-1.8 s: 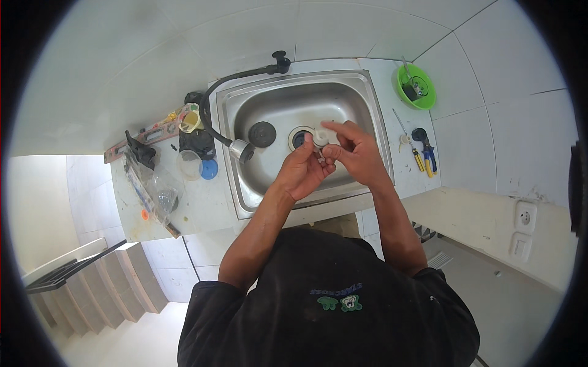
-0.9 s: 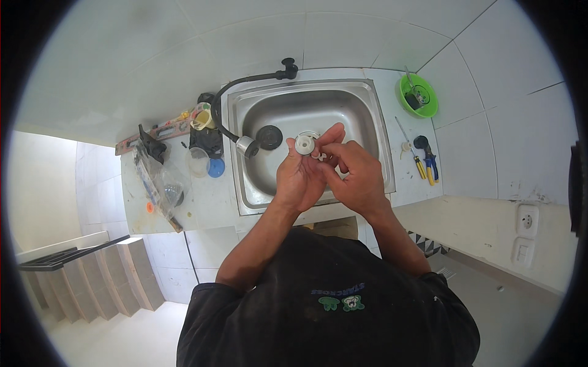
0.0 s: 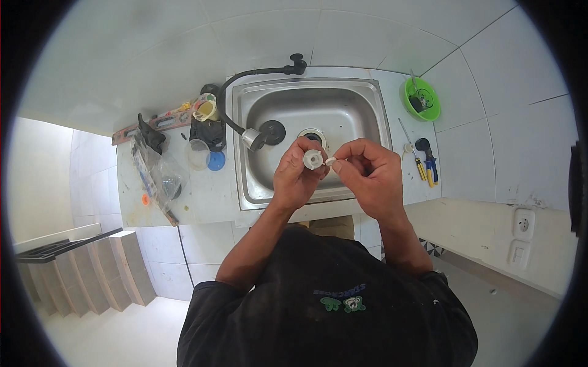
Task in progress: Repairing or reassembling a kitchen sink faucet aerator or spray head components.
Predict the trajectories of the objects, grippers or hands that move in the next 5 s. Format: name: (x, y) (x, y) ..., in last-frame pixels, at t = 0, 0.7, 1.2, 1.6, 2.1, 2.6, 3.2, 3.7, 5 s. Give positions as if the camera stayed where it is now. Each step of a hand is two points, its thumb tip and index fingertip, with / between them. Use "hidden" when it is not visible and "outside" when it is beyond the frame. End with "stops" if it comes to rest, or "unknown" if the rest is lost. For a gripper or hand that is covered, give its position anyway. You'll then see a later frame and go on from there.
white plastic faucet cartridge with black O-ring: (312, 160) (314, 158) (309, 155) (312, 157) (319, 160) (313, 158) (316, 161) (312, 158) (324, 161)
left hand: (290, 148)/(314, 152) (296, 143)/(316, 152) (297, 141)/(315, 155) (296, 142)/(318, 153) (304, 143)/(322, 155) (298, 144)/(319, 156) (296, 145)/(326, 154) (294, 145)/(326, 151) (307, 146)/(323, 157)
right hand: (336, 165)/(337, 161) (332, 159)/(331, 156) (338, 151)/(338, 151) (334, 157)/(334, 157) (336, 162)/(338, 163) (340, 159)/(341, 159) (338, 152)/(337, 147) (336, 163)/(334, 152) (343, 171)/(342, 165)

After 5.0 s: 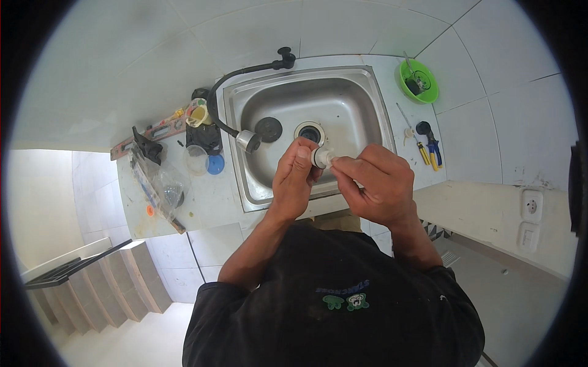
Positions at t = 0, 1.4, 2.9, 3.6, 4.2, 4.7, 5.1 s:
white plastic faucet cartridge with black O-ring: (321, 158) (322, 171) (323, 143) (327, 137) (332, 144) (335, 147) (328, 141)
small white notched ceramic disc: (329, 161) (328, 172) hidden hidden hidden hidden hidden
left hand: (301, 145)/(319, 154) (304, 150)/(326, 164) (312, 131)/(321, 135) (316, 131)/(319, 127) (328, 140)/(327, 135) (334, 146)/(331, 140) (321, 135)/(321, 130)
right hand: (340, 167)/(338, 163) (342, 170)/(339, 163) (354, 138)/(339, 135) (373, 141)/(370, 132) (364, 142)/(361, 131) (356, 138)/(348, 138) (348, 140)/(343, 138)

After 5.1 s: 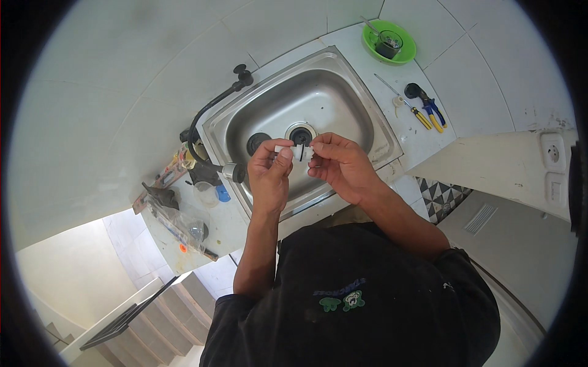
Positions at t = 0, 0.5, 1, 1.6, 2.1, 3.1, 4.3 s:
white plastic faucet cartridge with black O-ring: (300, 152) (302, 151) (283, 150) (286, 151) (291, 152) (302, 145) (311, 164)
left hand: (289, 150)/(290, 143) (288, 151)/(289, 145) (262, 142)/(280, 140) (262, 146)/(279, 141) (272, 150)/(289, 147) (295, 163)/(294, 149) (296, 175)/(295, 169)
right hand: (320, 144)/(315, 143) (319, 145)/(314, 143) (305, 160)/(302, 155) (300, 158)/(300, 150) (297, 156)/(296, 153) (316, 147)/(311, 139) (332, 157)/(320, 155)

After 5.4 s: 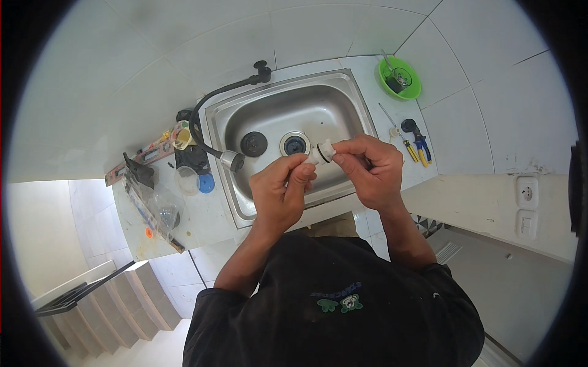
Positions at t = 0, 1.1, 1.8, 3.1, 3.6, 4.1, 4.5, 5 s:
white plastic faucet cartridge with black O-ring: (321, 153) (320, 151) (315, 156) (311, 182) (314, 177) (315, 178) (312, 176) (318, 180)
left hand: (308, 162)/(310, 161) (314, 171)/(308, 161) (307, 168)/(308, 173) (312, 177)/(308, 167) (305, 175)/(311, 165) (309, 178)/(310, 170) stops
right hand: (336, 157)/(335, 149) (336, 150)/(334, 144) (330, 158)/(330, 152) (315, 196)/(314, 171) (317, 190)/(318, 166) (317, 190)/(319, 169) (311, 186)/(319, 168) (319, 193)/(325, 172)

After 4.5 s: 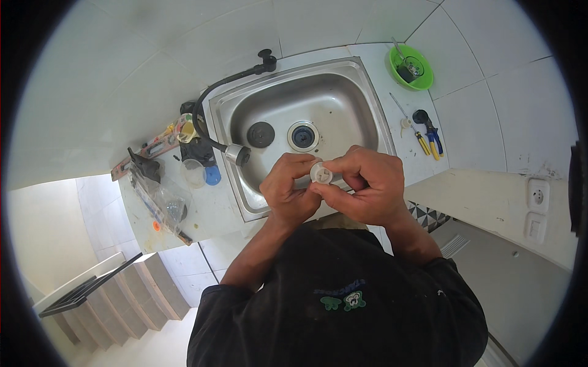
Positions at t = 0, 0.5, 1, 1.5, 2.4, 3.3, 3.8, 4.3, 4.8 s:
white plastic faucet cartridge with black O-ring: (321, 173) (327, 178) (330, 179) (335, 177) (306, 159) (307, 164) (310, 172) (310, 176) (310, 179)
small white ceramic disc with two holes: hidden hidden hidden hidden (355, 157) (346, 156) (343, 165) (335, 177) (338, 175)
red rubber seal: hidden hidden hidden hidden (362, 152) (357, 166) hidden hidden hidden
left hand: (324, 171)/(316, 164) (320, 171)/(324, 161) (331, 172)/(324, 165) (323, 172)/(330, 161) (316, 171)/(308, 150) (307, 179)/(314, 159) (308, 185)/(319, 165) (308, 190)/(319, 168) (307, 194)/(320, 172)
right hand: (319, 186)/(328, 168) (327, 193)/(335, 172) (329, 193)/(338, 174) (334, 191)/(342, 169) (360, 160)/(344, 134) (355, 150)/(339, 146) (353, 164)/(341, 154) (338, 184)/(333, 167) (342, 182)/(335, 165)

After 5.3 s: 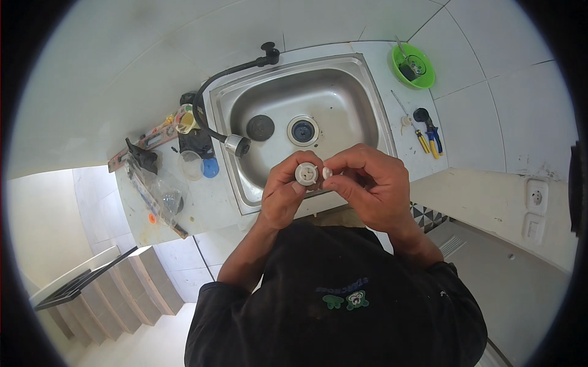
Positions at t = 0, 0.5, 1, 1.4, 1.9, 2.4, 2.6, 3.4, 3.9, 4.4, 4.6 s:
white plastic faucet cartridge with black O-ring: (306, 173) (309, 176) (313, 179) (312, 175) (318, 177) (317, 178) (310, 173) (316, 169) (322, 171) (334, 179) (335, 181)
small white ceramic disc with two holes: (327, 172) (322, 175) (319, 178) (315, 175) (323, 177) (317, 179) (310, 173) (318, 169) hidden hidden hidden
red rubber seal: hidden hidden hidden hidden hidden hidden (360, 162) (342, 167) (332, 172) (347, 178) (349, 178)
left hand: (301, 186)/(320, 168) (304, 189)/(319, 170) (306, 194)/(319, 172) (309, 190)/(320, 166) (310, 191)/(325, 173) (311, 194)/(330, 177) (307, 189)/(324, 173) (316, 184)/(324, 167) (326, 185)/(326, 163) (334, 194)/(331, 171) (338, 193)/(328, 179)
right hand: (331, 182)/(329, 168) (319, 187)/(329, 169) (325, 193)/(327, 174) (327, 188)/(325, 168) (344, 187)/(331, 178) (367, 173)/(352, 162) (361, 169)/(348, 164) (346, 174)/(342, 157) (339, 176)/(337, 167) (350, 185)/(349, 175) (353, 182)/(352, 174)

